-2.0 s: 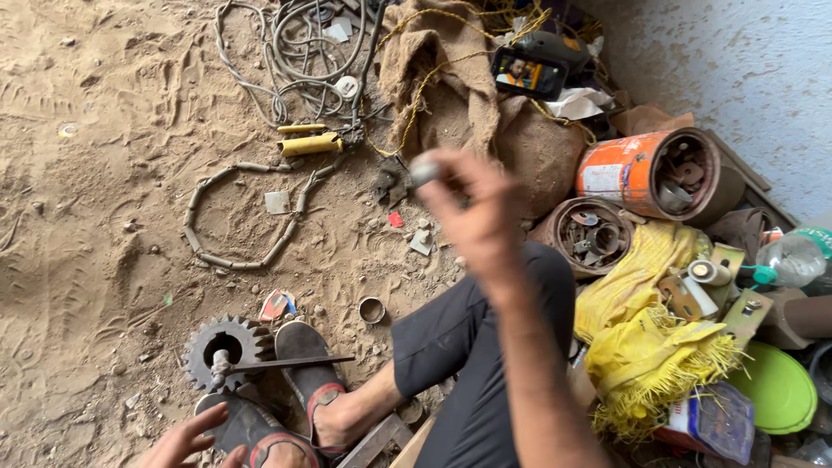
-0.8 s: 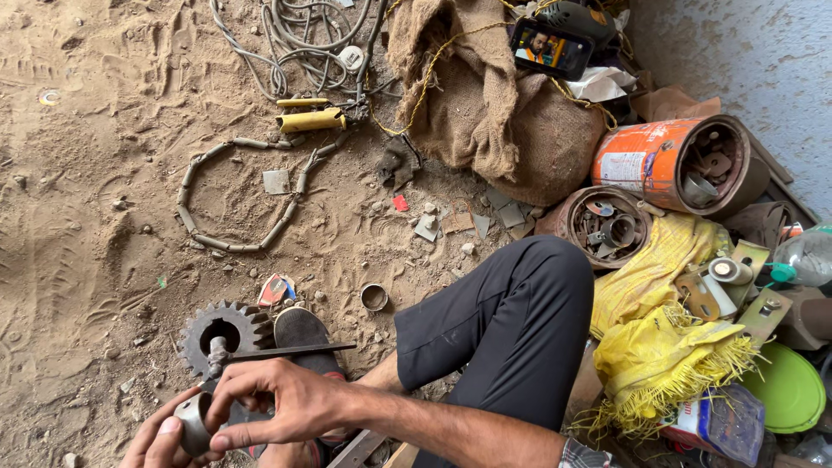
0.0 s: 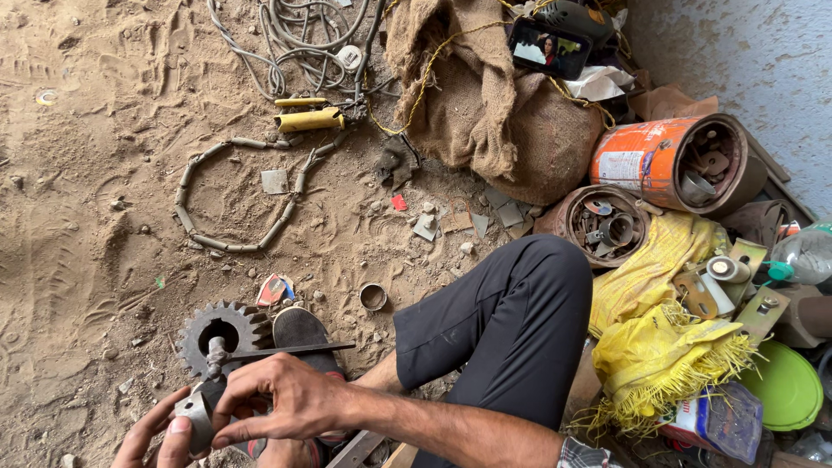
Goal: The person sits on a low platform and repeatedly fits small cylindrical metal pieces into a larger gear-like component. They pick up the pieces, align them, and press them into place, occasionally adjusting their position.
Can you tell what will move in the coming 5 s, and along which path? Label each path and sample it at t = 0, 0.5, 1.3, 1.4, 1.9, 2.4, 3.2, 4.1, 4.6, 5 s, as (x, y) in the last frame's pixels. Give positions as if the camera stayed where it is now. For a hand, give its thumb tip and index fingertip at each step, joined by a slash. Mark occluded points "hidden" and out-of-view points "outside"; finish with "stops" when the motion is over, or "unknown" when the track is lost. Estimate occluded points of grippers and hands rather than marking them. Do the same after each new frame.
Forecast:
left hand: (179, 420)/(176, 395) (184, 421)/(177, 394) (200, 420)/(181, 393) (205, 423)/(182, 394) (199, 431)/(186, 396) (200, 430)/(191, 395) (205, 429)/(177, 391) (201, 440)/(180, 393) (205, 440)/(175, 394) (209, 442)/(182, 393)
right hand: (223, 444)/(231, 431) (226, 438)/(228, 429) (234, 436)/(235, 432) (237, 436)/(239, 430) (231, 430)/(228, 433) (229, 431)/(235, 439) (230, 419)/(215, 413) (225, 423)/(226, 430) (226, 428)/(226, 425) (229, 405)/(223, 412)

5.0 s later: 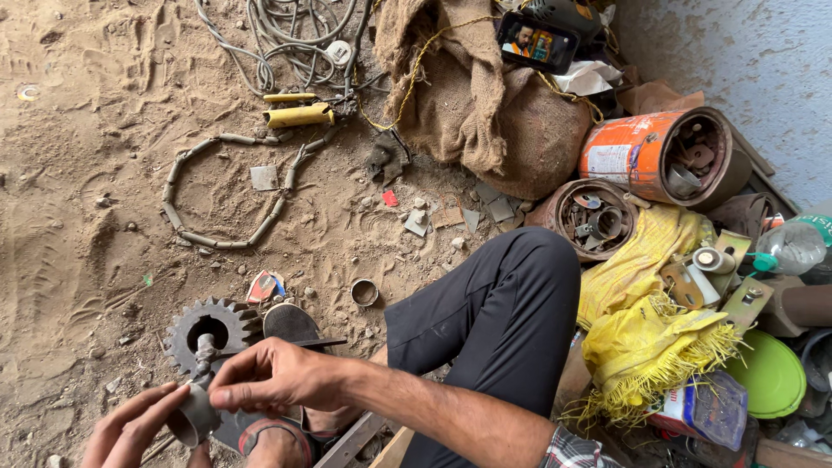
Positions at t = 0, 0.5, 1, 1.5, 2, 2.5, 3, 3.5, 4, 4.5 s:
short metal sleeve with a side hole: (194, 413) (187, 411) (190, 411) (189, 407) (185, 410) (179, 405) (175, 407) (173, 404) (189, 408) (186, 405)
left hand: (205, 437)/(178, 388) (175, 428)/(167, 391) (185, 428)/(168, 391) (187, 428)/(167, 391) (182, 428)/(163, 388) (189, 425)/(154, 389) (172, 426)/(145, 391) (175, 419)/(139, 390) (187, 432)/(155, 387) (193, 427)/(158, 384)
right hand: (225, 399)/(220, 406) (227, 422)/(218, 412) (227, 419)/(220, 413) (228, 418)/(219, 411) (224, 422)/(222, 419) (227, 410)/(221, 405) (223, 418)/(217, 409) (222, 415)/(220, 405) (223, 402)/(215, 406) (223, 407)/(223, 407)

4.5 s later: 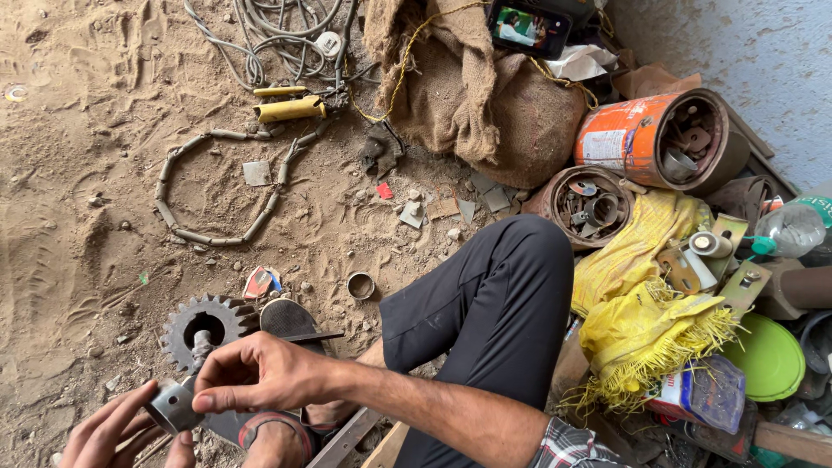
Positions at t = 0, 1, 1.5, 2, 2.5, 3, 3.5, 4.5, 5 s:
short metal sleeve with a side hole: (174, 407) (186, 413) (191, 415) (188, 414) (179, 411) (177, 411) (177, 413) (156, 410) (169, 409)
left hand: (183, 429)/(146, 386) (196, 438)/(172, 396) (205, 441)/(175, 391) (200, 440)/(167, 391) (199, 430)/(150, 388) (198, 434)/(147, 393) (187, 439)/(146, 393) (166, 428)/(128, 399) (182, 431)/(149, 391)
right hand: (209, 408)/(211, 408) (214, 393)/(204, 403) (215, 405)/(217, 418) (215, 413)/(224, 416) (207, 399)/(205, 407) (205, 391)/(201, 409) (203, 393)/(195, 412) (204, 376)/(193, 369) (199, 403)/(197, 410)

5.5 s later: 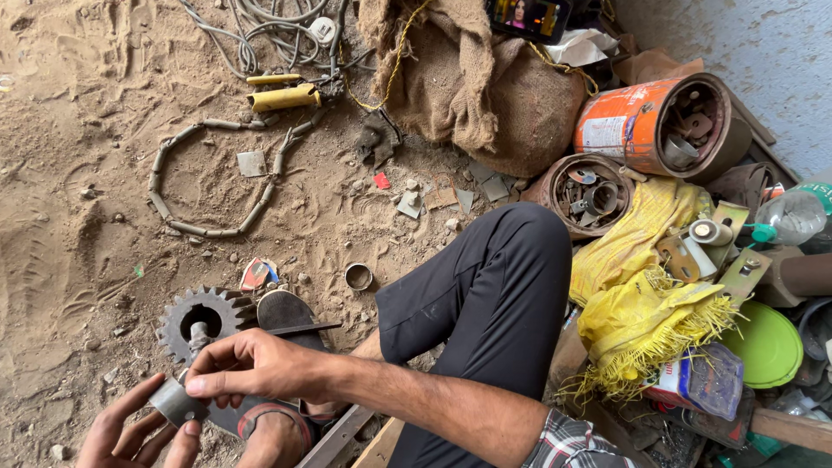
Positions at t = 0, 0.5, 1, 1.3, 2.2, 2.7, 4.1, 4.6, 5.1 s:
short metal sleeve with a side hole: (177, 402) (183, 403) (175, 406) (173, 409) (171, 411) (175, 420) (157, 417) (159, 419) (138, 407)
left hand: (191, 424)/(153, 382) (208, 424)/(170, 379) (190, 434)/(157, 383) (191, 434)/(158, 385) (188, 434)/(157, 391) (191, 445)/(154, 395) (163, 422)/(155, 387) (166, 427)/(166, 389) (149, 423)/(119, 392)
right hand: (199, 386)/(194, 397) (205, 394)/(206, 397) (197, 391)/(188, 391) (198, 390)/(193, 396) (190, 392)/(190, 409) (228, 348)/(228, 348) (184, 433)/(190, 421) (182, 445)/(192, 424) (183, 414)/(176, 402)

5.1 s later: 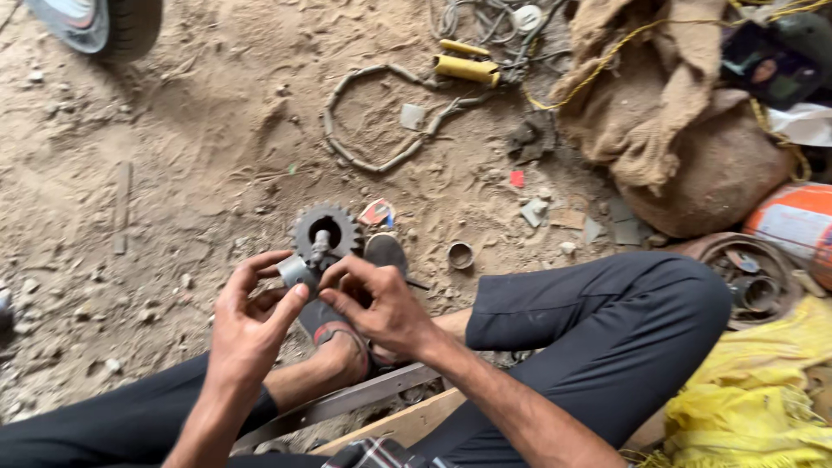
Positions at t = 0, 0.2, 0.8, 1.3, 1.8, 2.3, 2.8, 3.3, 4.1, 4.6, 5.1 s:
short metal sleeve with a side hole: (298, 273) (280, 274) (267, 276) (269, 273) (260, 269) (263, 272) (267, 268) (281, 272) (302, 258) (304, 259) (315, 264)
small metal hammer: (325, 255) (325, 255) (325, 255) (373, 266) (366, 261) (410, 238) (402, 253) stops
flat metal file: hidden hidden hidden (337, 282) (337, 282) (337, 282) (337, 282) (336, 283) (375, 241) (364, 262) (359, 258)
left hand: (302, 291)/(288, 254) (275, 282)/(274, 248) (270, 277)/(266, 249) (276, 280)/(251, 254) (272, 278)/(245, 248) (282, 286)/(249, 245) (285, 289)/(255, 244) (298, 295)/(266, 245) (322, 279)/(294, 238) (319, 273)/(298, 238) (323, 280)/(308, 241)
right hand: (326, 297)/(323, 284) (367, 244)/(360, 225) (366, 255)/(362, 244) (379, 269)/(386, 262) (379, 270)/(386, 265) (404, 250)/(413, 247) (364, 277)/(381, 257) (332, 300)/(351, 289) (374, 246)/(369, 261) (370, 275)/(373, 254) (365, 270)/(365, 248)

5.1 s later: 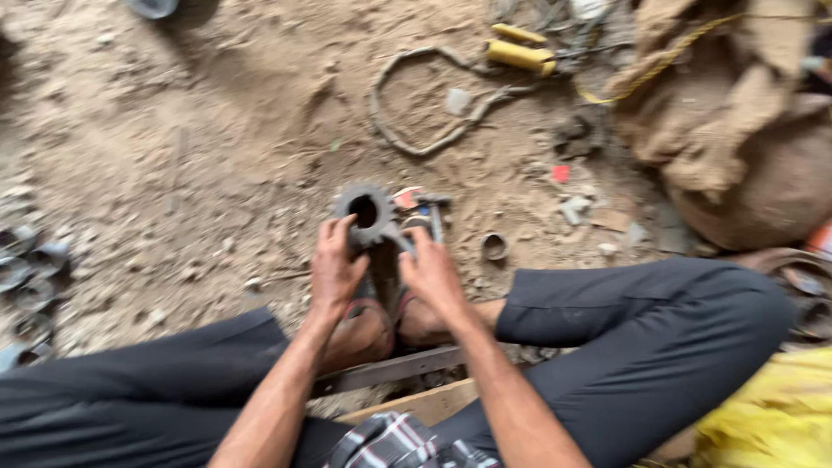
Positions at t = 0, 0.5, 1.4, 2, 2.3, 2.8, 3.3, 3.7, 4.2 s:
flat metal file: (399, 239) (386, 250) (376, 244) stops
right hand: (403, 252)/(406, 230) (396, 259)/(394, 244) (385, 256)/(382, 238) stops

